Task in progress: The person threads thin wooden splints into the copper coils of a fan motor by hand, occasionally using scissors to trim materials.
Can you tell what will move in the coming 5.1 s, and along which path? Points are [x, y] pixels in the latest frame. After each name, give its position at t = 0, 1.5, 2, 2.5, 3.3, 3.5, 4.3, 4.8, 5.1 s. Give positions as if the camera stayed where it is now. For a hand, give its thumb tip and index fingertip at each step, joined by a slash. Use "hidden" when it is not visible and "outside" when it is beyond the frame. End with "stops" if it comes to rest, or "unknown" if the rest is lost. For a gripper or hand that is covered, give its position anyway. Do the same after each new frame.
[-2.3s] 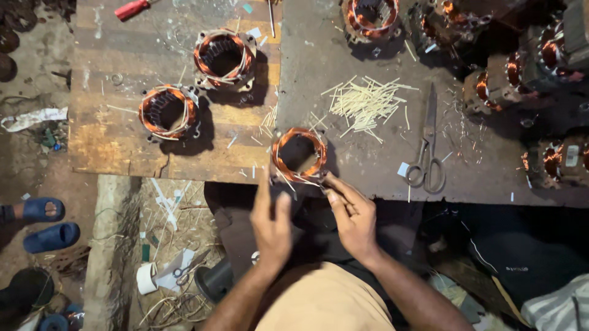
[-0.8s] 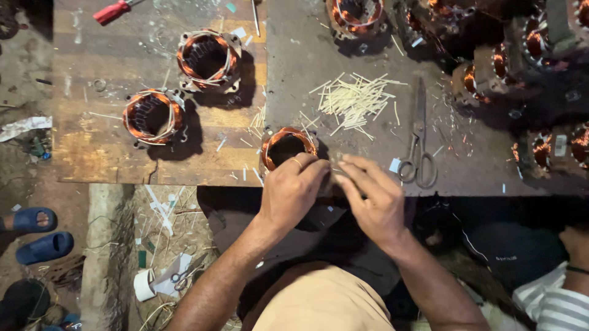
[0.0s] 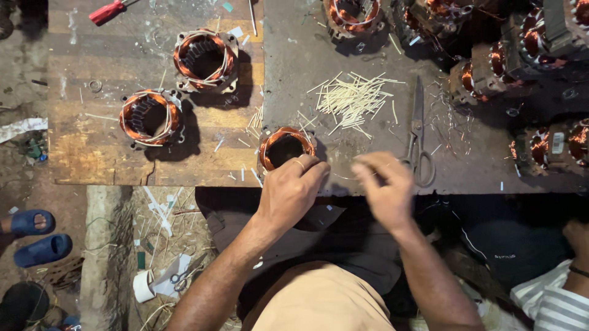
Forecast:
left hand: [322, 174]/[325, 165] [320, 175]/[329, 154] stops
right hand: [360, 163]/[362, 155] [339, 175]/[339, 168] [343, 170]/[344, 159] [346, 170]/[341, 168] [339, 175]/[338, 167] [342, 168]/[334, 168] [340, 172]/[341, 165] [344, 172]/[344, 166] [340, 167]/[334, 168]

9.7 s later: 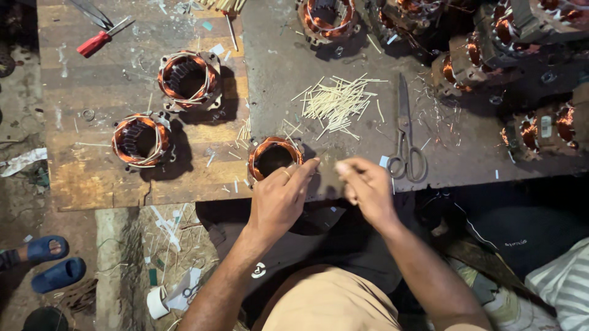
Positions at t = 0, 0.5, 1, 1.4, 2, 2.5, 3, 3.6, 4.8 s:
large dark metal scissors: [404, 131] [406, 132] [385, 210] [334, 232] [334, 226] [412, 178] [424, 134] stops
left hand: [305, 182]/[316, 159] [318, 177]/[318, 171] [319, 178]/[319, 170] [319, 174]/[317, 169] [318, 174]/[316, 167] [316, 177]/[320, 166] [368, 256]/[367, 248] [269, 207]/[239, 181] [236, 191]/[241, 186]
right hand: [342, 169]/[337, 172] [405, 161]/[419, 144] [356, 229]/[360, 216] [318, 263]/[327, 256] [317, 251]/[336, 252] [390, 200]/[405, 181] [395, 164]/[393, 151] [324, 187]/[312, 165] [392, 174]/[396, 169]

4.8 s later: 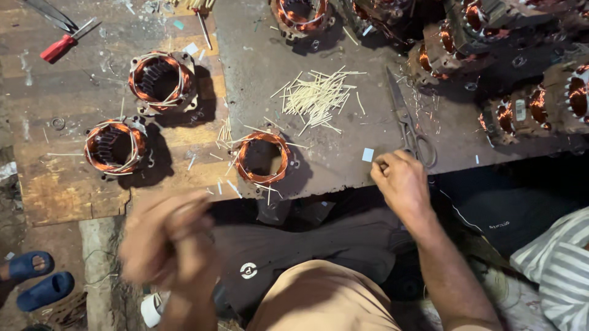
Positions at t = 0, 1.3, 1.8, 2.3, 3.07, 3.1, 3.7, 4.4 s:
thin pale splint: hidden [349, 172] [333, 198] [324, 197] [301, 186] [300, 186] hidden hidden
left hand: [208, 194]/[214, 189] [286, 192]/[286, 182] [304, 201]/[302, 195] [304, 201]/[302, 197] [286, 192]/[284, 183] [285, 191]/[283, 184] [272, 197]/[272, 191] [252, 196]/[242, 184]
right hand: [374, 165]/[378, 160] [363, 170]/[365, 162] [335, 202]/[356, 191] [327, 200]/[344, 187] [306, 188]/[323, 161] [306, 188]/[323, 159] [272, 185]/[273, 171] [303, 166]/[300, 155]

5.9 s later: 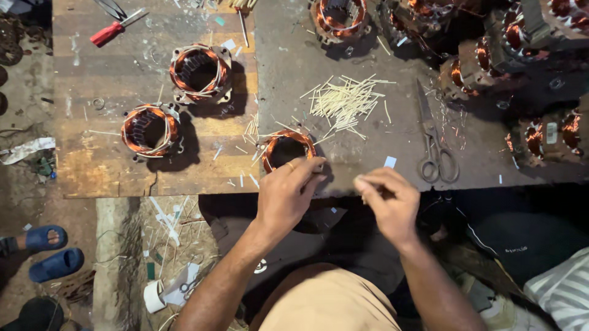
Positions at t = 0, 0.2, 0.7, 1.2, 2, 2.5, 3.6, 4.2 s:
left hand: [321, 175]/[321, 162] [325, 177]/[327, 168] [319, 184]/[327, 172] stops
right hand: [361, 180]/[362, 177] [351, 201]/[353, 196] [345, 197]/[348, 187] [351, 190]/[353, 183] [345, 189]/[345, 182] [344, 179]/[345, 174] [342, 192]/[344, 187] [344, 179]/[344, 174]

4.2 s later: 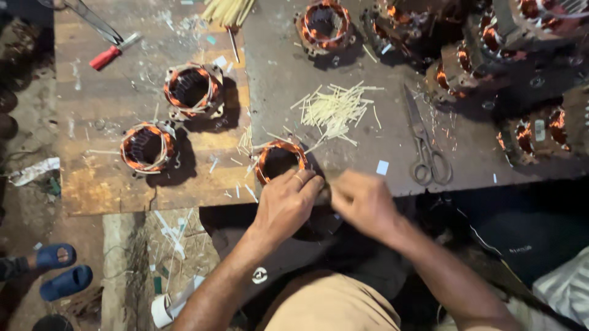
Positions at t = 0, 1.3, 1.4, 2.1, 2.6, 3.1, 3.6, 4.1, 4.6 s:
left hand: [311, 189]/[318, 177] [317, 190]/[320, 181] [317, 187]/[320, 177] [316, 191]/[320, 183] [317, 188]/[320, 180] [317, 190]/[320, 179] [317, 186]/[323, 178] [318, 189]/[322, 178] [322, 185]/[322, 179]
right hand: [332, 183]/[332, 179] [341, 179]/[341, 173] [331, 198]/[335, 194] [340, 180]/[340, 174] [364, 175]/[367, 166] [335, 192]/[336, 185] [331, 197]/[334, 189] [337, 195]/[341, 190] [360, 144]/[358, 136]

